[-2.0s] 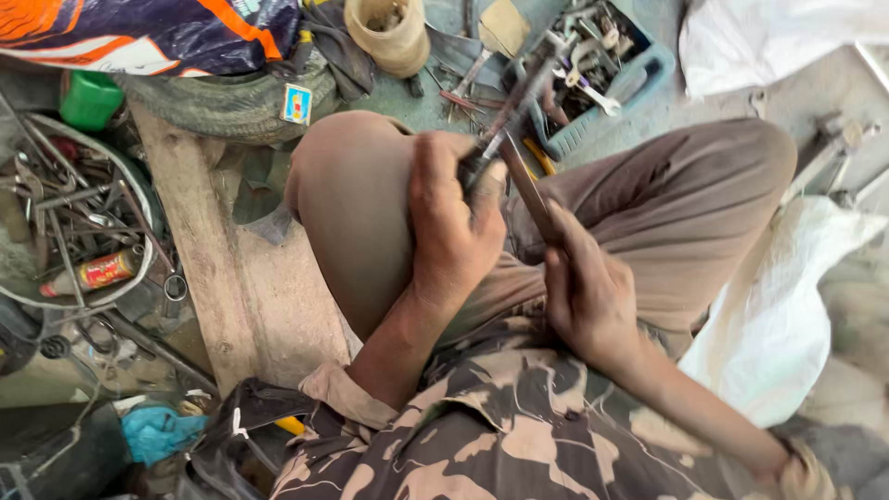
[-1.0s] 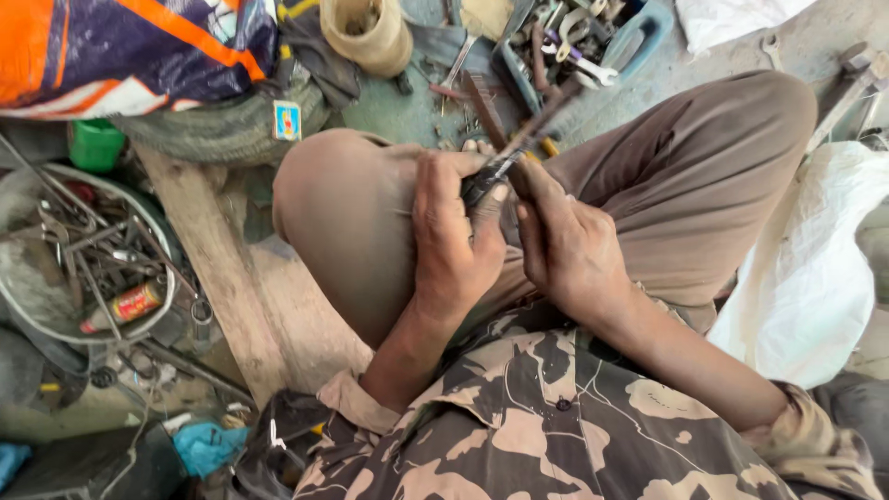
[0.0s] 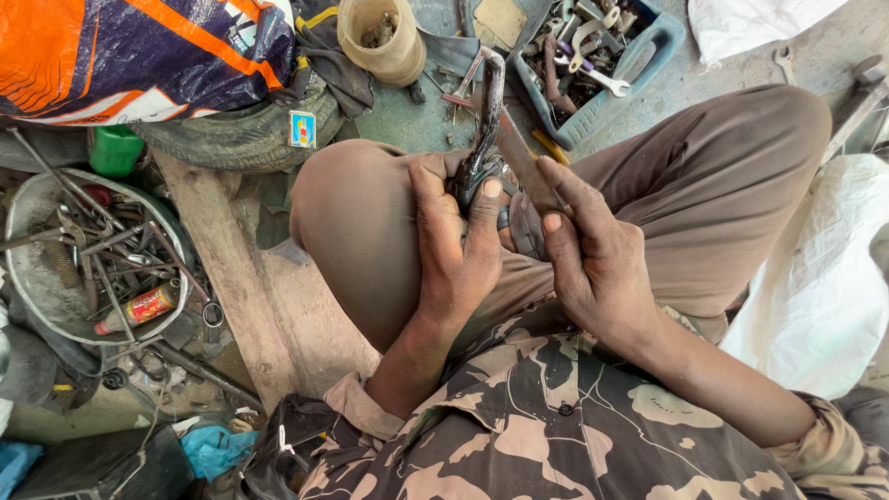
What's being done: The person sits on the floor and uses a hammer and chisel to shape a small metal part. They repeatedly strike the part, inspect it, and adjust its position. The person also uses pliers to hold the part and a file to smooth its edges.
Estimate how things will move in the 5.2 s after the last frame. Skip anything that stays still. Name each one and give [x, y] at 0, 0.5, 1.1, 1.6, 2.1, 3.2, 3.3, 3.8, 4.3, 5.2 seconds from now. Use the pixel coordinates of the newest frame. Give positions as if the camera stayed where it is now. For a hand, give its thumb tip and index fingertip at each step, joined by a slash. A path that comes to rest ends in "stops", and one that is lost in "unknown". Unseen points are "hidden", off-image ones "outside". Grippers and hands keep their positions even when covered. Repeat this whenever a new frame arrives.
black and silver metal brake lever: [486, 142] [496, 144] [499, 150] [484, 139] [488, 149] [481, 145] [470, 133] [485, 144] [520, 136] [723, 118]
flat metal file: [522, 164] [515, 144] [502, 127] [523, 176] [510, 160] [518, 172] [498, 131] [485, 128] [515, 78] [700, 77]
left hand: [495, 182]/[475, 165] [502, 183]/[474, 173] [504, 183]/[480, 175] [495, 173]/[469, 170] [496, 180]/[469, 174] [494, 169]/[461, 169] [489, 176]/[465, 167] [497, 180]/[470, 171] [521, 155]/[493, 144] [722, 136]/[689, 80]
right hand: [552, 211]/[551, 154] [548, 209]/[547, 154] [539, 185]/[537, 138] [544, 215]/[538, 161] [544, 207]/[535, 158] [548, 212]/[535, 159] [531, 194]/[519, 143] [522, 171]/[503, 124] [546, 142]/[551, 111] [690, 120]/[699, 90]

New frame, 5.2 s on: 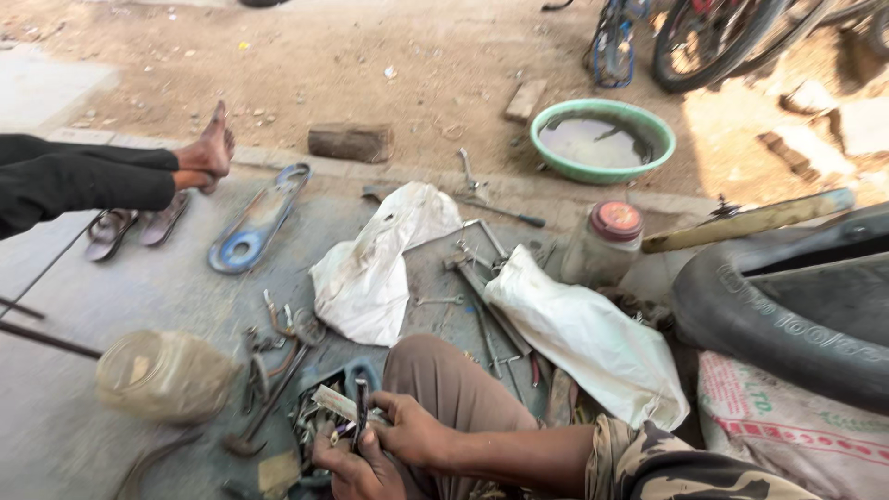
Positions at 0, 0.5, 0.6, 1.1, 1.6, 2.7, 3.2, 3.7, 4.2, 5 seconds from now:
black and silver metal brake lever: [361, 414] [338, 414] [320, 421] [276, 443] [279, 440] [268, 460] [319, 474] outside outside outside
flat metal file: [340, 406] [330, 425] [328, 429] [316, 452] [313, 436] [368, 459] [371, 484] outside hidden hidden
left hand: [368, 422]/[329, 422] [348, 418]/[320, 409] [332, 420]/[316, 415] [271, 477]/[284, 479] [274, 468]/[286, 477] [254, 486]/[284, 487] [300, 471]/[311, 476] [276, 482]/[304, 484] outside outside
right hand: [360, 422]/[349, 406] [369, 406]/[359, 397] [361, 409]/[352, 405] [322, 470]/[309, 447] [325, 466]/[311, 440] [382, 471]/[369, 446] [333, 468]/[308, 447] [336, 497]/outside outside outside

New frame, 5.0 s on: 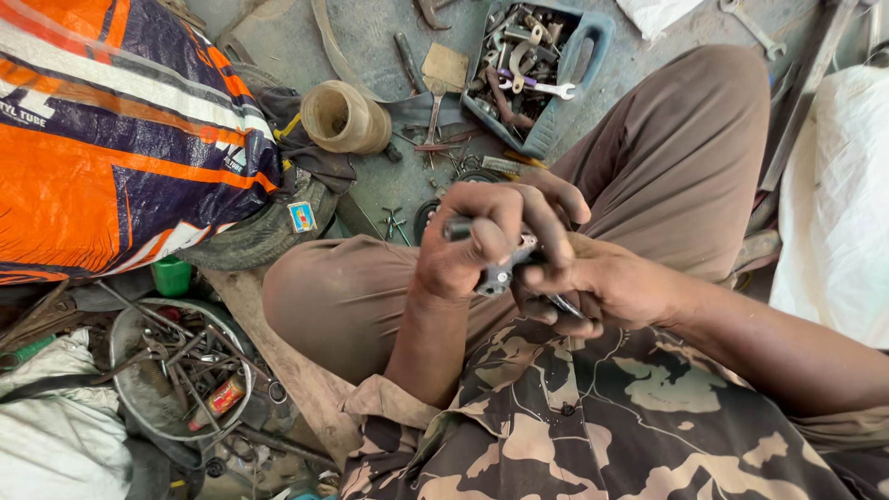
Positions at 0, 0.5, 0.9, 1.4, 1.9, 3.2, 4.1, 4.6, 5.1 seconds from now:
black and silver metal brake lever: [506, 264] [490, 248] [491, 235] [490, 226] [478, 222] [471, 231] [467, 190] [396, 194] [418, 172]
left hand: [509, 233]/[494, 257] [448, 182]/[467, 234] [442, 174]/[453, 211] [406, 163]/[445, 209] [406, 179]/[448, 199] [408, 165]/[444, 193] [474, 205]/[459, 184] [402, 194]/[387, 193] [426, 182]/[409, 176]
right hand: [539, 264]/[534, 288] [514, 241]/[509, 267] [508, 231]/[495, 249] [505, 230]/[477, 218] [497, 235]/[489, 242] [492, 257]/[492, 232] [488, 185]/[466, 165] [509, 206]/[505, 202] [505, 207]/[500, 196]

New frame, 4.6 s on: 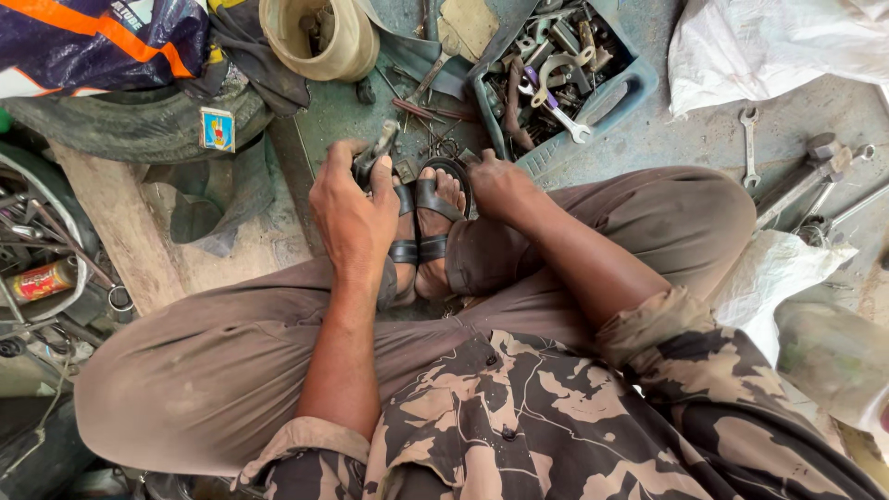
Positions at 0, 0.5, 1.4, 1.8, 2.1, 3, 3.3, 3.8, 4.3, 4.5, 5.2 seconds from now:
black and silver metal brake lever: [375, 153] [410, 129] [404, 136] [403, 147] [405, 144] [441, 156] [441, 171] [457, 137] [432, 122] stops
flat metal file: hidden hidden [546, 61] [569, 61] [573, 90] [573, 80] stops
left hand: [383, 157]/[364, 148] [414, 144]/[396, 129] [408, 146]/[391, 129] [419, 145]/[397, 140] [421, 146]/[392, 141] [440, 177]/[424, 154] [438, 192]/[429, 158] [448, 160]/[416, 135] [433, 141]/[436, 128] [446, 142]/[436, 116] [454, 145]/[438, 120]
right hand: [483, 188]/[481, 179] [479, 185]/[478, 169] [570, 31]/[575, 17] [605, 11]/[610, 10] [594, 35]/[613, 12] [470, 154]/[459, 143] [457, 167]/[450, 164] [494, 151]/[481, 81] [647, 134]/[705, 76] [827, 207]/[855, 201] [662, 265]/[676, 259]

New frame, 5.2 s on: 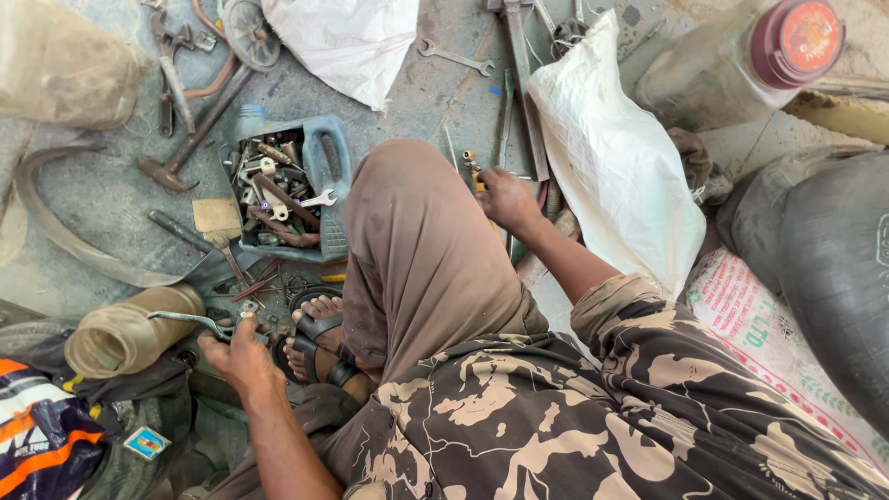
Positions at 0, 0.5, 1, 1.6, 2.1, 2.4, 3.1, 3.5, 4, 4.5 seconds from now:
black and silver metal brake lever: [215, 328] [221, 317] [224, 307] [220, 301] [211, 293] [247, 290] [284, 250] [291, 232] [294, 252] [291, 249]
left hand: [250, 316]/[227, 317] [255, 310]/[230, 304] [255, 303]/[232, 303] [252, 295]/[232, 300] [247, 290]/[217, 286] [262, 294]/[228, 282] [236, 282]/[206, 268] outside outside outside
right hand: [477, 196]/[482, 181] [459, 220]/[452, 184] [459, 168]/[460, 143] [650, 374]/[648, 428] [603, 289]/[622, 316] [237, 291]/[215, 254] [285, 270]/[273, 253] [292, 251]/[285, 224] [297, 256]/[286, 234] [294, 257]/[283, 238]

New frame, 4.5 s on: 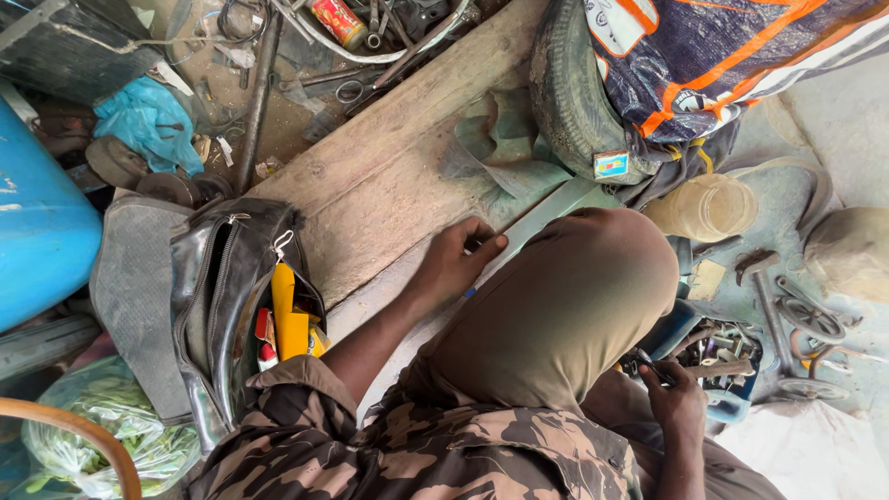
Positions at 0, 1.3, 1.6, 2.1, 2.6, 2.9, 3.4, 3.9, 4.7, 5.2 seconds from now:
black and silver metal brake lever: [647, 365] [645, 352] [658, 349] [684, 344] [717, 337] [734, 326] [783, 416] [741, 390] [643, 274] [612, 262]
T-shaped metal socket wrench: [336, 75] [336, 75] [336, 75] [346, 71] [358, 66] [366, 62] [836, 371] [810, 420] [743, 328] [707, 304]
left hand: [504, 241]/[494, 244] [547, 279]/[526, 208] [322, 73]/[307, 76] [324, 91]/[303, 68] [336, 117]/[323, 127] [380, 49]/[357, 37] [808, 398]/[816, 394] [748, 417]/[761, 399] [632, 279]/[646, 267] [609, 266]/[613, 250]
right hand: [644, 367]/[658, 364] [636, 352]/[649, 347] [632, 353]/[644, 344] [645, 357]/[653, 345] [689, 347]/[700, 339] [729, 338]/[752, 339] [774, 438]/[811, 441] [843, 441]/outside [750, 330]/[765, 335] [712, 305]/[721, 315]

